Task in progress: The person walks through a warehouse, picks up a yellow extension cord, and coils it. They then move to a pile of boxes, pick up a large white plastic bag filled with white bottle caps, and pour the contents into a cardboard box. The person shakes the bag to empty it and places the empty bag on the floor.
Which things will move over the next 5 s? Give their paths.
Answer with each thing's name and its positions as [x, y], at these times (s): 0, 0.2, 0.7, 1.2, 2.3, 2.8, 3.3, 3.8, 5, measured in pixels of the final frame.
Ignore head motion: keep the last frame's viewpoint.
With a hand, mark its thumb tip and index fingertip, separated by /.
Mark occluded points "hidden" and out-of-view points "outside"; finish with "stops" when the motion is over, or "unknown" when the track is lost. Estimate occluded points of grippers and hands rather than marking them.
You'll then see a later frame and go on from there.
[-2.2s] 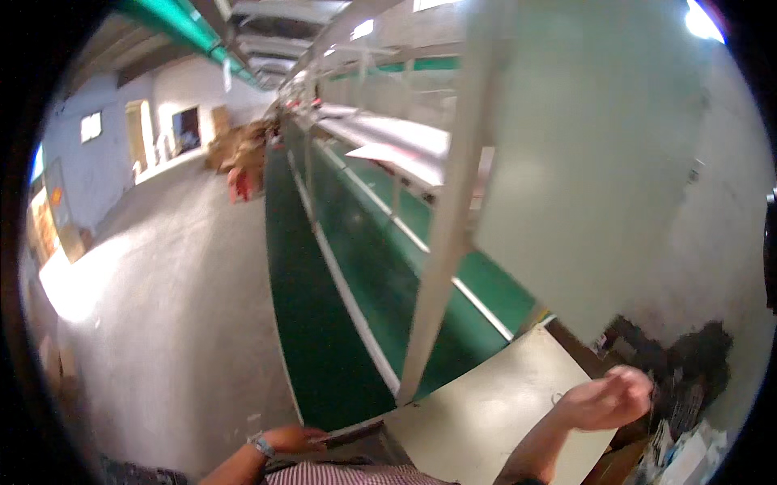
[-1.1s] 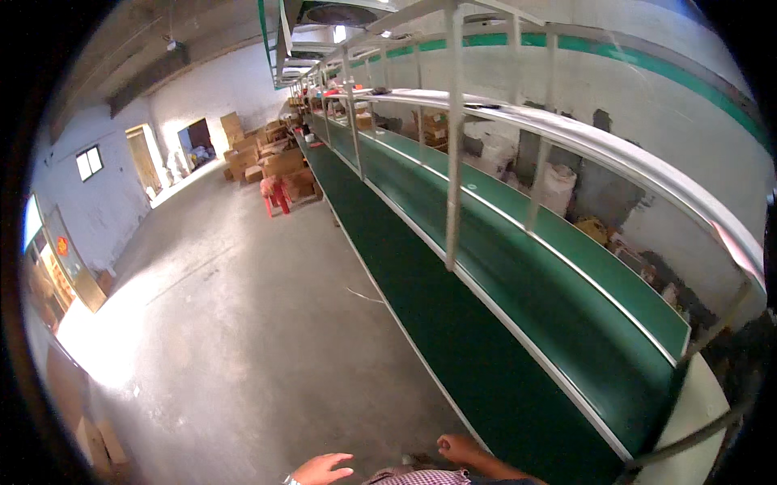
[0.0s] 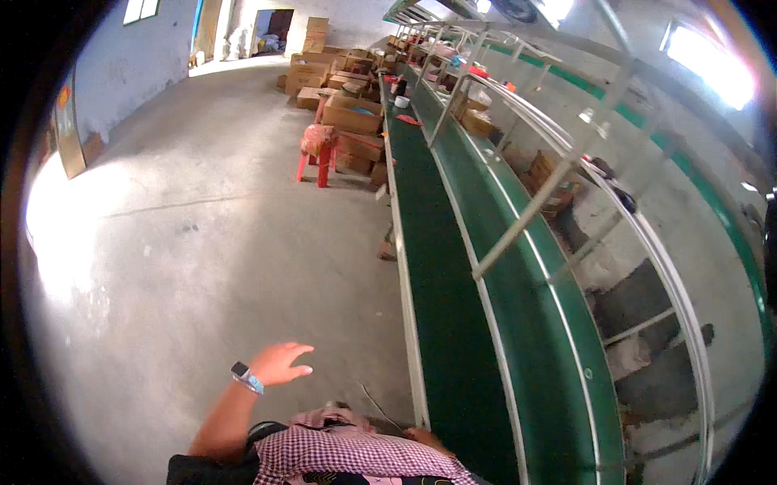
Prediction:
yellow extension cord: [231, 198] [231, 198] [231, 198] [231, 198] [229, 192] [205, 180] [172, 244] [131, 235] [62, 201]
left hand: [311, 373]/[310, 348] [240, 327]/[237, 311] [225, 200]/[218, 197] [276, 149]/[270, 150] [254, 118]/[260, 116] [247, 70]/[247, 75] [161, 87]/[168, 92] [94, 169]/[97, 166] [72, 123]/[71, 128]
right hand: [405, 441]/[406, 432] [383, 332]/[383, 321] [344, 191]/[344, 191] [368, 158]/[367, 159] [308, 113]/[305, 115] [228, 107]/[220, 103] [187, 156]/[188, 157] [134, 129]/[131, 131] [81, 158]/[82, 170]

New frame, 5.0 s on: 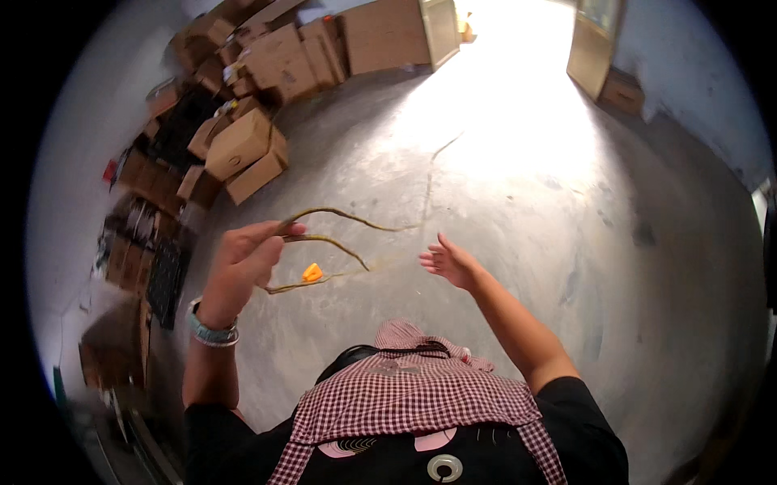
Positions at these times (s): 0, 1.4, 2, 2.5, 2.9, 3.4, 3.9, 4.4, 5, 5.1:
yellow extension cord: [322, 240] [477, 44] [503, 33] [499, 3] outside outside outside outside outside outside
left hand: [279, 241]/[297, 232] [434, 40]/[437, 40] [472, 24]/[477, 20] outside outside outside outside [468, 8]/[471, 6] outside outside
right hand: [440, 233]/[427, 250] outside [544, 46]/[540, 43] [558, 47]/[555, 47] [491, 12]/[487, 23] [515, 9]/[512, 9] outside outside outside outside

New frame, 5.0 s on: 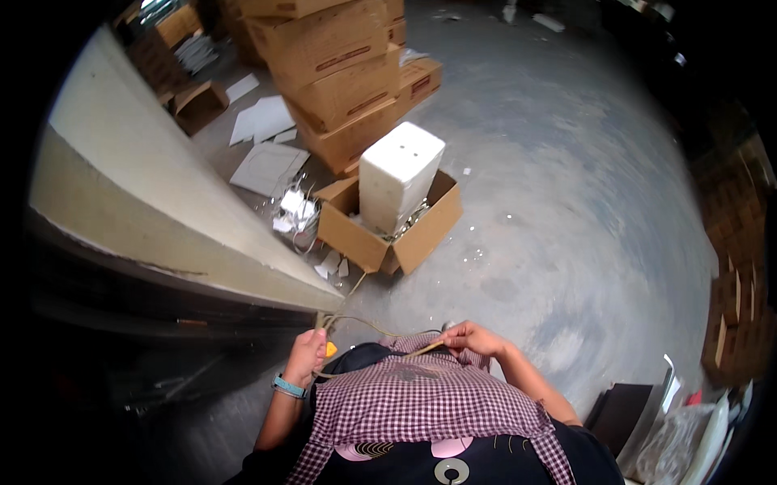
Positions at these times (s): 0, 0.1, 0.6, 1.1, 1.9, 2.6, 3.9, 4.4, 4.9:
yellow extension cord: [352, 330] [355, 330] [376, 324] [346, 309] [312, 248] [285, 234] [242, 246] [347, 189] [486, 149]
left hand: [324, 330]/[321, 345] [335, 340]/[331, 355] [310, 338]/[318, 346] [282, 321]/[292, 329] [261, 241]/[268, 242] [248, 231]/[251, 230] [174, 282]/[185, 289] [330, 204]/[331, 220] [485, 165]/[490, 177]
right hand: [447, 342]/[435, 344] [444, 325]/[434, 328] [477, 281]/[465, 278] [506, 249]/[497, 251] [418, 203]/[414, 206] [397, 221]/[396, 219] [338, 142]/[335, 143] [444, 68]/[443, 67] [482, 53]/[487, 59]

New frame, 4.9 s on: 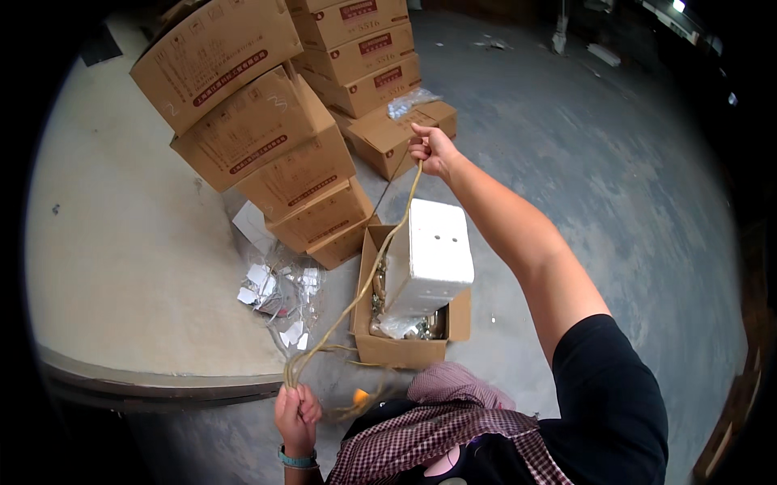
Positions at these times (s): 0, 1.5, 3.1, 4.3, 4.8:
yellow extension cord: [303, 358] [504, 165] [493, 39] [533, 27] [495, 34]
left hand: [289, 386]/[299, 399] [526, 123]/[525, 128] [463, 26]/[469, 29] [530, 23]/[532, 26] [485, 30]/[486, 33]
right hand: [411, 124]/[421, 133] [603, 100]/[607, 102] [588, 86]/[588, 83] unknown

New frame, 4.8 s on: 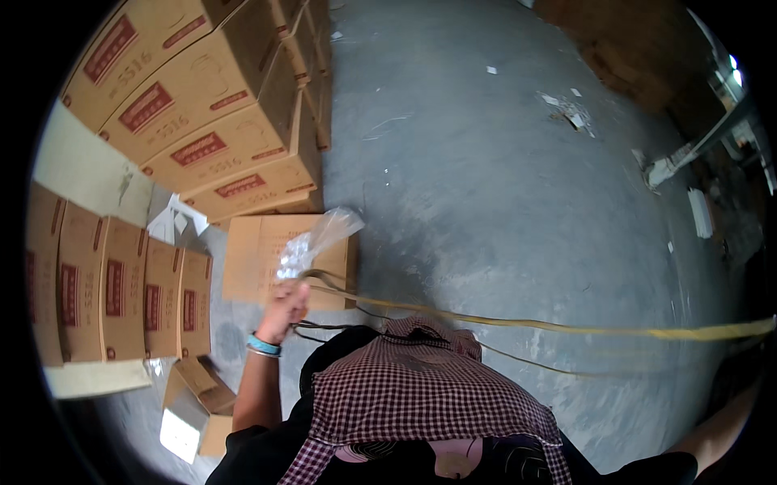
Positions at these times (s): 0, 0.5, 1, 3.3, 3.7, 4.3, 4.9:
yellow extension cord: [346, 298] [268, 208] [395, 164] [448, 26] [398, 12] outside outside
left hand: [305, 285]/[301, 297] [95, 271]/[106, 282] [273, 149]/[286, 155] [71, 176]/[88, 181] [273, 99]/[280, 99] outside outside

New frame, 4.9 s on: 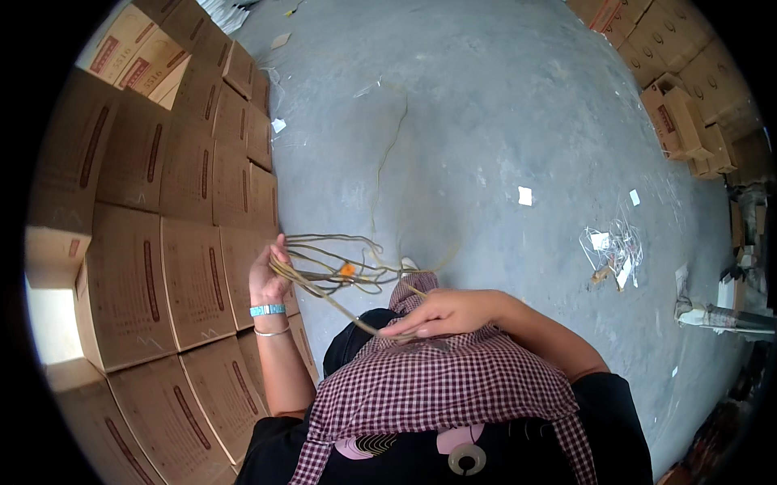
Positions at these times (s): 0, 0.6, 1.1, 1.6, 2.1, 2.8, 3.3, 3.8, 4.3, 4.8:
yellow extension cord: [338, 267] [273, 68] [194, 334] outside [264, 21] outside outside outside outside outside
left hand: [266, 245]/[277, 236] [180, 68]/[197, 68] unknown
right hand: [421, 334]/[387, 330] [411, 171]/[400, 168] [369, 137]/[375, 163] [469, 36]/[466, 35] outside outside/[364, 3] [302, 7]/[303, 29] outside outside outside

